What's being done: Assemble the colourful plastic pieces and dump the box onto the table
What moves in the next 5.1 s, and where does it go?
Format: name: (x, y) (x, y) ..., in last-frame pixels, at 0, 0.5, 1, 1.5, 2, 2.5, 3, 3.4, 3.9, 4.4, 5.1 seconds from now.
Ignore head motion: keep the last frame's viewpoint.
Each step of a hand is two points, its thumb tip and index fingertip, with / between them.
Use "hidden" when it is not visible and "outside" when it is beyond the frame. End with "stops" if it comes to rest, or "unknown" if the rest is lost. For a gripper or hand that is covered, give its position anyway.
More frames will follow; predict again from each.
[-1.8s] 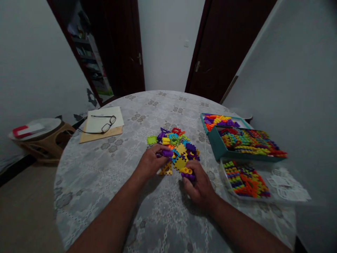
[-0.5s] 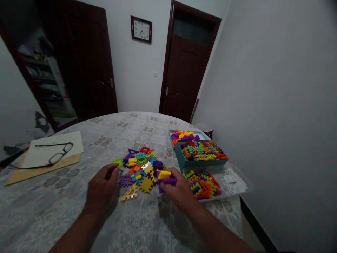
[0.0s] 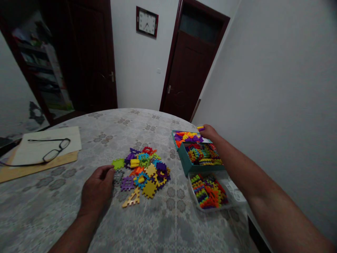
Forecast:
stack of multicoloured flat pieces: (150, 189) (150, 189) (150, 189) (148, 193) (144, 203) (144, 201) (147, 202) (151, 205) (152, 205) (151, 203) (152, 201)
left hand: (113, 169)/(114, 169) (114, 169)/(114, 170) (116, 172)/(118, 169) (120, 173)/(123, 170) (137, 181)/(138, 170) (139, 188)/(143, 179) (144, 207)/(151, 200) (144, 208)/(150, 204) (144, 210)/(150, 204) (144, 209)/(153, 197) (147, 207)/(157, 193)
right hand: (201, 134)/(200, 132) (199, 130)/(203, 129) (163, 184)/(159, 179) (154, 195)/(152, 188) (149, 210)/(148, 210) (151, 202)/(149, 203) (154, 204)/(152, 201) (165, 190)/(160, 183) (164, 184)/(161, 184) (156, 199)/(150, 201) (155, 205)/(150, 198)

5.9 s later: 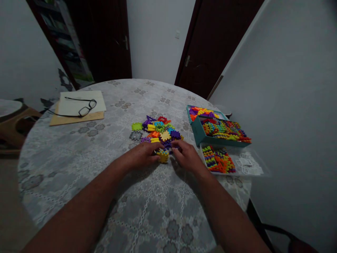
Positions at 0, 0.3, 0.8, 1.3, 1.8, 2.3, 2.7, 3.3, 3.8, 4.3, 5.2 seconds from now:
stack of multicoloured flat pieces: (163, 156) (163, 159) (164, 157) (162, 158) (164, 157) (164, 158) (164, 155) (163, 154) (164, 152) (167, 149) (203, 121)
left hand: (158, 159)/(165, 151) (159, 162)/(163, 159) (158, 161)/(164, 155) (157, 160)/(163, 154) (159, 159)/(162, 156) (159, 160)/(163, 156) (159, 159)/(165, 153) (159, 156)/(167, 146) (160, 156)/(168, 146) (159, 153)/(167, 138) (146, 137)/(149, 130)
right hand: (173, 150)/(169, 146) (172, 156)/(171, 156) (170, 152)/(171, 156) (165, 154)/(166, 159) (178, 147)/(175, 139) (178, 146)/(176, 144) (173, 148)/(170, 149) (164, 155)/(163, 148) (162, 158)/(161, 146) (167, 156)/(166, 147) (202, 120)/(202, 117)

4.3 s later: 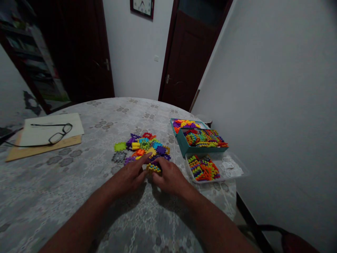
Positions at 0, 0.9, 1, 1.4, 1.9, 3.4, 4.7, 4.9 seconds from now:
stack of multicoloured flat pieces: (154, 167) (187, 133) (187, 133) hidden hidden hidden hidden hidden
left hand: (146, 172)/(153, 155) (131, 157)/(134, 150) (131, 157)/(134, 150) (125, 153)/(128, 146) (103, 159)/(106, 150) (134, 170)/(136, 157) (136, 175)/(142, 161) (136, 176)/(143, 162)
right hand: (155, 175)/(153, 165) (186, 132)/(185, 129) (187, 132)/(186, 128) (189, 127)/(187, 127) (150, 174)/(145, 172) (141, 190)/(142, 179) (149, 180)/(146, 176) (151, 178)/(145, 170)

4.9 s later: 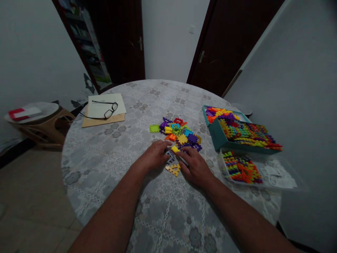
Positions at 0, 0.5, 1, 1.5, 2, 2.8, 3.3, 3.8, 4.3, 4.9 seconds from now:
stack of grey and purple flat pieces: (171, 157) (172, 157) (170, 158) (170, 157) (169, 156) (171, 149) (167, 150) (169, 151) (172, 150) (177, 153)
left hand: (168, 157)/(174, 146) (168, 158)/(173, 148) (168, 159)/(171, 150) (168, 157)/(169, 154) (168, 158)/(169, 151) (170, 154)/(171, 148) (168, 154)/(167, 152) (169, 154)/(168, 152) (172, 154)/(173, 154) (174, 155)/(176, 156)
right hand: (181, 162)/(176, 153) (180, 160)/(176, 155) (177, 162)/(177, 162) (170, 163)/(174, 160) (172, 162)/(174, 159) (175, 159)/(174, 154) (175, 159)/(172, 155) (186, 152)/(182, 146) (192, 150)/(188, 144) (193, 146)/(191, 142)

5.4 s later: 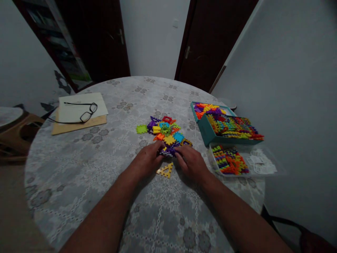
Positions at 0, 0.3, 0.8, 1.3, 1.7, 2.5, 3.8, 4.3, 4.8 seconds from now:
stack of grey and purple flat pieces: (166, 152) (166, 154) (165, 153) (167, 154) (166, 152) (169, 153) (221, 130) hidden hidden
left hand: (163, 158)/(166, 152) (162, 157)/(166, 153) (163, 158)/(168, 154) (163, 159)/(167, 158) (163, 157)/(168, 152) (166, 155)/(170, 146) (166, 154)/(170, 147) (166, 155)/(169, 147) (163, 150)/(166, 145)
right hand: (176, 155)/(172, 151) (174, 158)/(168, 152) (187, 148)/(184, 146) (178, 153)/(173, 152) (174, 158)/(169, 151) (172, 161)/(168, 149) (225, 131)/(221, 127) (224, 134)/(216, 131) (227, 135)/(223, 131)

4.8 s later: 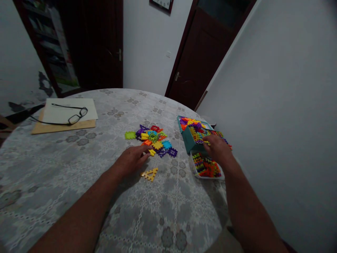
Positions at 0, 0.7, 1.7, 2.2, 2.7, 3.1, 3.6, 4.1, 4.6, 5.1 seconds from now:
yellow triangle piece: (151, 174) (151, 174) (147, 177) (145, 172) (150, 169) (152, 164) (154, 167) (151, 166) (155, 169) (155, 170)
yellow tube piece: (152, 152) (152, 152) (152, 152) (152, 154) (141, 152) (138, 150) stops
purple triangle piece: (162, 152) (162, 152) (162, 152) (162, 152) (162, 152) (160, 153) (159, 160) (151, 163) hidden hidden
purple square piece: (172, 152) (172, 152) (172, 152) (172, 152) (172, 152) (172, 152) (172, 152) (172, 152) (168, 152) (164, 152)
left hand: (150, 154)/(153, 150) (142, 149)/(144, 148) (147, 160)/(154, 152) (149, 159)/(153, 152) (144, 156)/(147, 153) (145, 167)/(148, 166) (147, 169)/(148, 169) (148, 168)/(148, 164) (150, 170)/(150, 169) (149, 170)/(150, 169)
right hand: (204, 143)/(202, 140) (170, 155)/(171, 150) (150, 186)/(148, 177) (148, 172)/(149, 172) (153, 163)/(153, 167) (162, 158)/(162, 156) (161, 164)/(161, 162) (154, 165)/(152, 168) (159, 156)/(158, 146) (161, 157)/(161, 152)

